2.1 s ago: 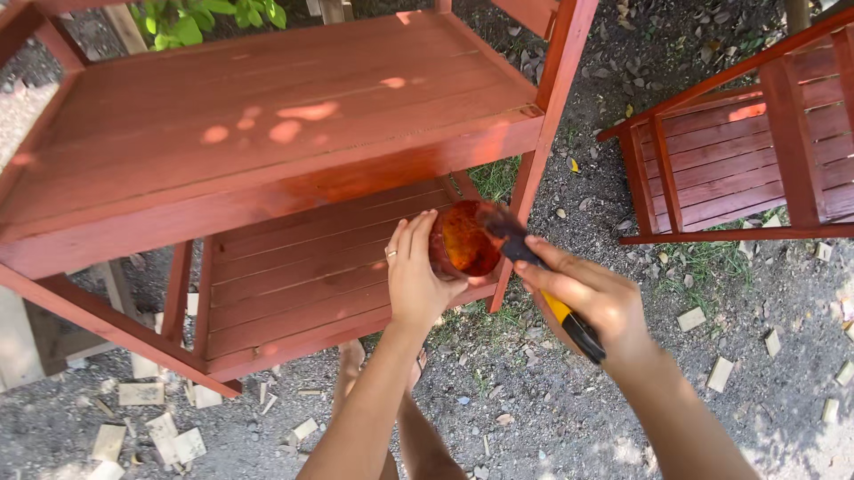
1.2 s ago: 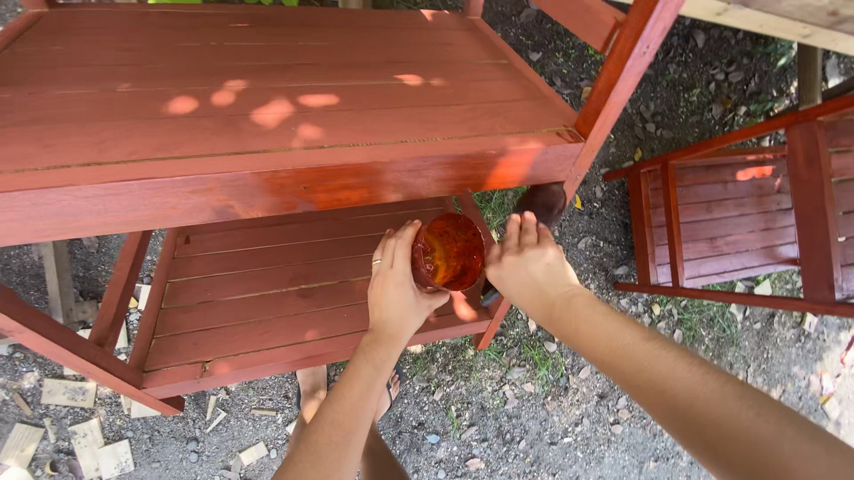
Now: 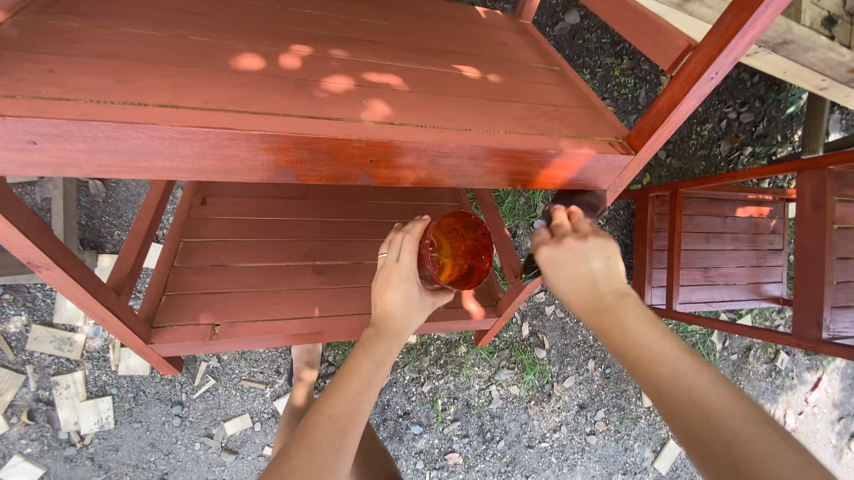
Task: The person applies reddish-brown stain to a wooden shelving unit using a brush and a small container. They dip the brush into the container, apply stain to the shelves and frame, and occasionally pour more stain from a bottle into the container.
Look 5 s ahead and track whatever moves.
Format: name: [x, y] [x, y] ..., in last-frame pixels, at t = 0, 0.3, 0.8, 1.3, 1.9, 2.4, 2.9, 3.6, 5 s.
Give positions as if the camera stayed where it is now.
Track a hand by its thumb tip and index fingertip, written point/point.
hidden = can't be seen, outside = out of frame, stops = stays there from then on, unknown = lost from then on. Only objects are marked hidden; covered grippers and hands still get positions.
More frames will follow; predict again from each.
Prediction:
small round plastic stain container: [455, 251] [447, 251] [443, 252] [449, 254] [459, 277] [460, 279] [463, 287] [457, 302] [454, 305]
paintbrush with yellow, blue and black handle: [558, 229] [557, 230] [564, 232] [540, 260] [567, 266] [554, 272] [540, 288] [519, 292] [478, 324]
left hand: [452, 292]/[426, 220] [439, 294]/[415, 221] [442, 295]/[411, 223] [449, 293]/[415, 223] [459, 319]/[428, 248] [461, 321]/[427, 249] [462, 325]/[434, 255] [454, 336]/[431, 269] [449, 333]/[437, 270]
right hand: [557, 261]/[556, 252] [553, 262]/[550, 249] [559, 262]/[554, 245] [534, 283]/[529, 270] [557, 262]/[568, 264] [544, 269]/[561, 280] [527, 297]/[540, 291] [518, 306]/[517, 302] [479, 339]/[480, 329]

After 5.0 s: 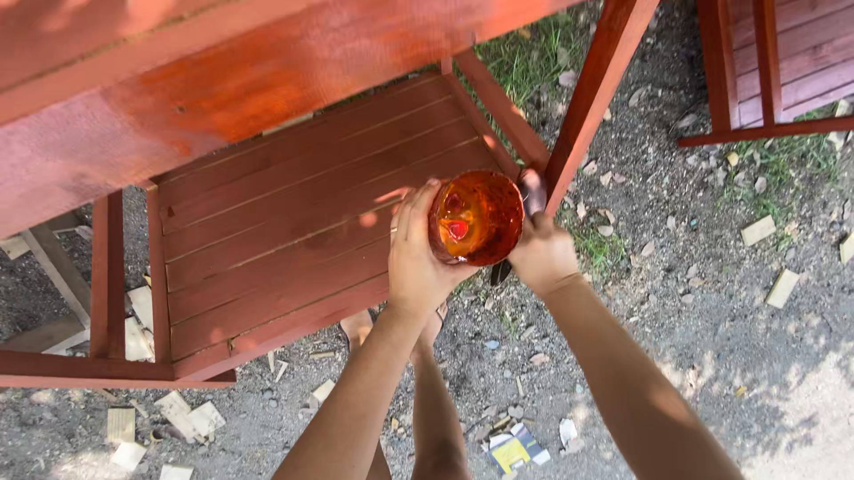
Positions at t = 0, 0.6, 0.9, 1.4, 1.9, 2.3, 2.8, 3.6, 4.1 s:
small round plastic stain container: [475, 219] [467, 214] [471, 212] [452, 212] [459, 208] [462, 201] [464, 192] [452, 186] [453, 186]
paintbrush with yellow, blue and black handle: [523, 224] [529, 215] [523, 231] [507, 225] [522, 242] [531, 220] [533, 222] [536, 164] [554, 188]
left hand: [483, 255]/[435, 182] [479, 252]/[428, 182] [482, 250]/[430, 181] [473, 253]/[403, 183] [482, 246]/[414, 179] [488, 239]/[412, 172] [490, 233]/[412, 163] [470, 232]/[395, 158] [474, 230]/[396, 156]
right hand: [529, 241]/[527, 230] [534, 228]/[523, 221] [516, 253]/[510, 247] [515, 250]/[497, 235] [529, 258]/[515, 255] [534, 235]/[520, 227] [532, 232]/[519, 224] [532, 177]/[530, 167] [551, 193]/[539, 188]

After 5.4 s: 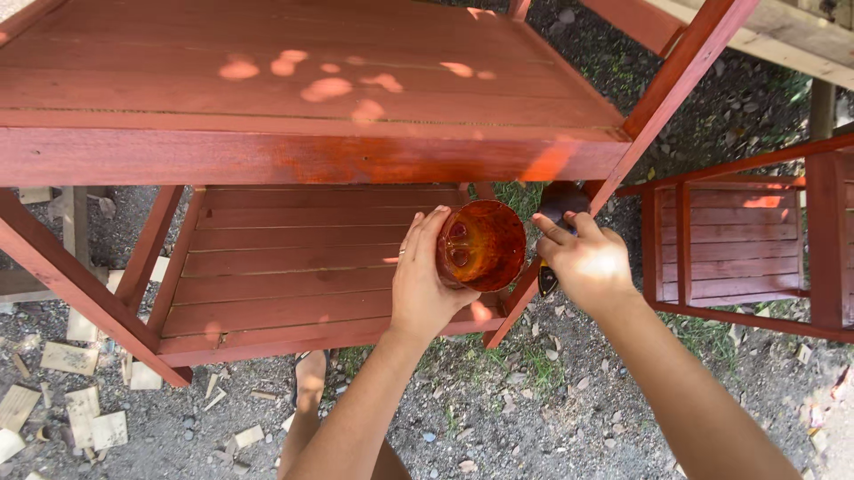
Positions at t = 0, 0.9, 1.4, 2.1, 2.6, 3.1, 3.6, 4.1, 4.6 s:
small round plastic stain container: [480, 247] [491, 237] [456, 242] [417, 252] [329, 261] [109, 293] [14, 327] outside [0, 328]
paintbrush with yellow, blue and black handle: [556, 232] [562, 226] [546, 251] [418, 274] [341, 282] [245, 249] [178, 217] [189, 232] [186, 232]
left hand: [480, 291]/[446, 213] [488, 280]/[454, 203] [464, 283]/[420, 207] [418, 297]/[379, 230] [341, 303]/[292, 257] [168, 316]/[34, 295] [77, 348]/outside [42, 358]/outside [66, 349]/outside
right hand: [560, 257]/[547, 249] [562, 247]/[554, 237] [533, 258]/[535, 245] [399, 279]/[401, 252] [323, 286]/[323, 257] [243, 247]/[245, 222] [177, 206]/[183, 203] [187, 222]/[189, 213] [190, 227]/[192, 219]

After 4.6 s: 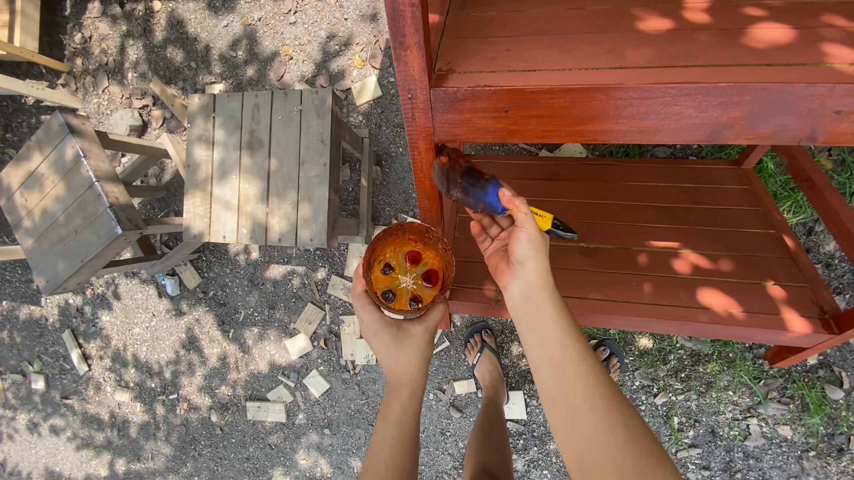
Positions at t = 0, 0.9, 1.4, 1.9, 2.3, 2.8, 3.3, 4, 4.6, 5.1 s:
small round plastic stain container: [407, 268] [393, 275] [394, 283] [400, 304] [402, 302] [395, 308] [391, 309] [404, 309] [417, 340] [425, 342]
paintbrush with yellow, blue and black handle: [503, 200] [519, 232] [496, 285] [499, 252] [495, 266] [491, 280] [495, 287] [497, 299] [565, 287] [531, 273]
left hand: [443, 292]/[367, 258] [432, 294]/[361, 265] [432, 302]/[359, 276] [442, 320]/[369, 300] [445, 315]/[373, 300] [433, 322]/[361, 307] [430, 324]/[358, 309] [443, 323]/[368, 310] [459, 347]/[386, 341] [462, 355]/[388, 342]
right hand: [512, 195]/[505, 188] [513, 225]/[516, 211] [494, 281]/[492, 269] [483, 264]/[490, 239] [481, 276]/[488, 254] [480, 279]/[488, 263] [484, 285]/[491, 272] [489, 298]/[492, 282] [555, 290]/[558, 274] [527, 283]/[515, 265]

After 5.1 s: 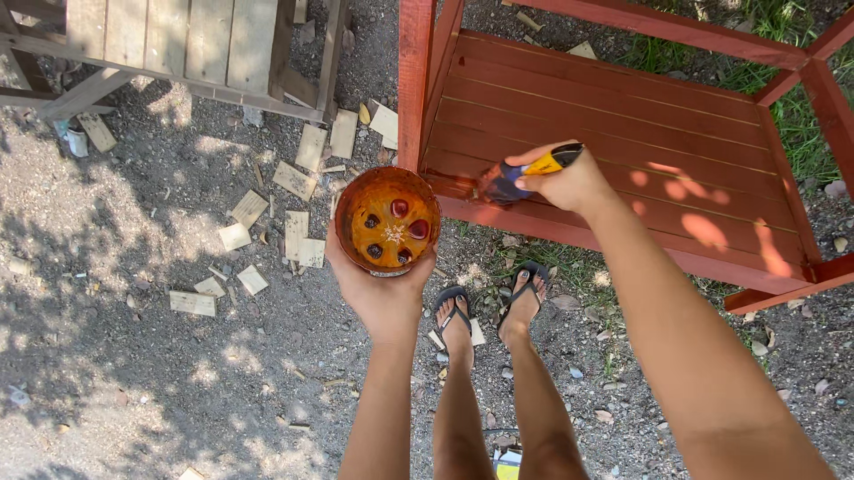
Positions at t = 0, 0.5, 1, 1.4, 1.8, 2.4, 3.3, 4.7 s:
small round plastic stain container: [387, 220] [396, 220] [430, 226] [467, 222] [506, 218] [539, 227] [621, 235] [727, 247]
paintbrush with yellow, blue and black handle: [524, 172] [518, 194] [523, 196] [707, 241] [559, 212] [650, 216] [730, 251] [781, 292]
left hand: [431, 243]/[339, 213] [433, 249]/[354, 208] [463, 259]/[389, 209] [504, 254]/[429, 204] [540, 252]/[467, 204] [571, 260]/[500, 210] [639, 274]/[583, 214] [740, 288]/[697, 218]
right hand: [517, 184]/[507, 161] [519, 208]/[506, 188] [508, 210]/[503, 187] [690, 250]/[686, 229] [550, 229]/[543, 208] [634, 233]/[625, 207] [716, 267]/[713, 243] [775, 276]/[784, 277]

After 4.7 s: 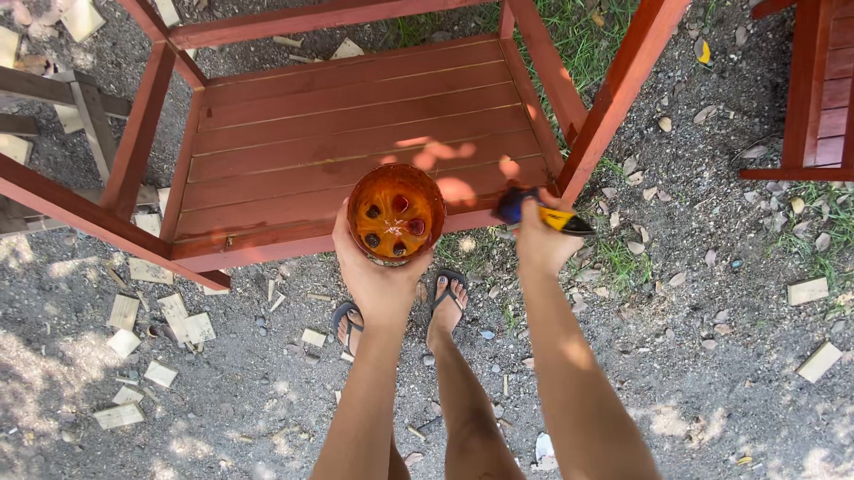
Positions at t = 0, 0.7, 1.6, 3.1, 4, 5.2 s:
small round plastic stain container: [395, 213] [401, 210] [419, 208] [411, 210] [415, 201] [110, 244]
paintbrush with yellow, blue and black handle: [538, 212] [553, 209] [512, 225] [470, 231] [544, 211] [260, 261]
left hand: [430, 242]/[349, 201] [434, 239]/[354, 195] [452, 236]/[373, 191] [442, 241]/[365, 195] [451, 231]/[370, 187] [190, 257]/[57, 246]
right hand: [525, 200]/[538, 197] [538, 202]/[565, 198] [498, 222]/[517, 219] [473, 240]/[473, 213] [539, 215]/[543, 189] [231, 257]/[237, 255]

